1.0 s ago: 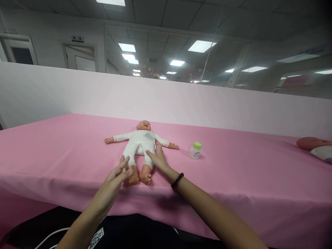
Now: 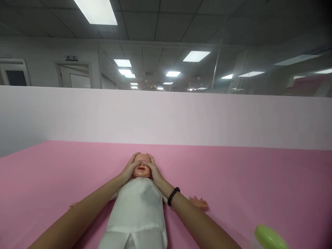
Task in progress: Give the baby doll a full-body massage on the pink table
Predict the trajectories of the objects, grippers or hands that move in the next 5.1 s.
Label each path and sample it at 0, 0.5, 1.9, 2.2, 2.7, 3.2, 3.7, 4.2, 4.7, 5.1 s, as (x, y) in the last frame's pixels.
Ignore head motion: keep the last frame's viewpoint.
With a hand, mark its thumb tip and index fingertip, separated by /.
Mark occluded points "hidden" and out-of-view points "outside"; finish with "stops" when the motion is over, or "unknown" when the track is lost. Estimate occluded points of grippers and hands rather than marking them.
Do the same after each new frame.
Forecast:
left hand: (142, 160)/(140, 154) (141, 160)/(141, 154) (140, 159)/(140, 154) (141, 160)/(140, 154) (141, 159)/(140, 154) (141, 175)/(139, 153) stops

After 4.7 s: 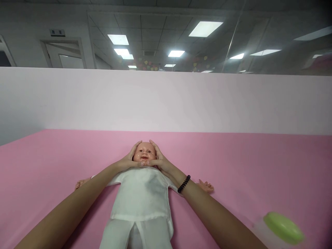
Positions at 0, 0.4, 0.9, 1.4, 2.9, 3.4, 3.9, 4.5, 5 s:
baby doll in white bodysuit: (142, 199) (142, 199) (142, 198) (142, 198) (136, 244) (136, 244) (136, 244) (138, 228) (139, 233)
small bottle with green cap: (277, 233) (277, 233) (277, 233) (277, 233) outside outside outside stops
left hand: (144, 163)/(142, 141) (144, 163)/(142, 141) (144, 162)/(142, 141) (139, 151)/(141, 142) (181, 181)/(197, 196) (175, 188)/(189, 193) (137, 169)/(168, 147) (138, 194)/(145, 180) (141, 193)/(146, 180)
right hand: (147, 163)/(151, 140) (147, 164)/(151, 141) (146, 164)/(151, 141) (148, 152)/(151, 141) (215, 207)/(205, 186) (214, 215)/(218, 186) (135, 161)/(137, 138) (138, 189)/(144, 168) (143, 191)/(141, 175)

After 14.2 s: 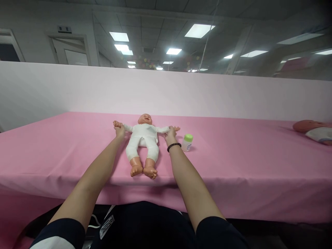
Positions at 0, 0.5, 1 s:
left hand: (128, 123)/(126, 121) (133, 125)/(129, 123) (122, 122)/(119, 124)
right hand: (168, 127)/(170, 127) (155, 127)/(159, 124) (166, 125)/(170, 124)

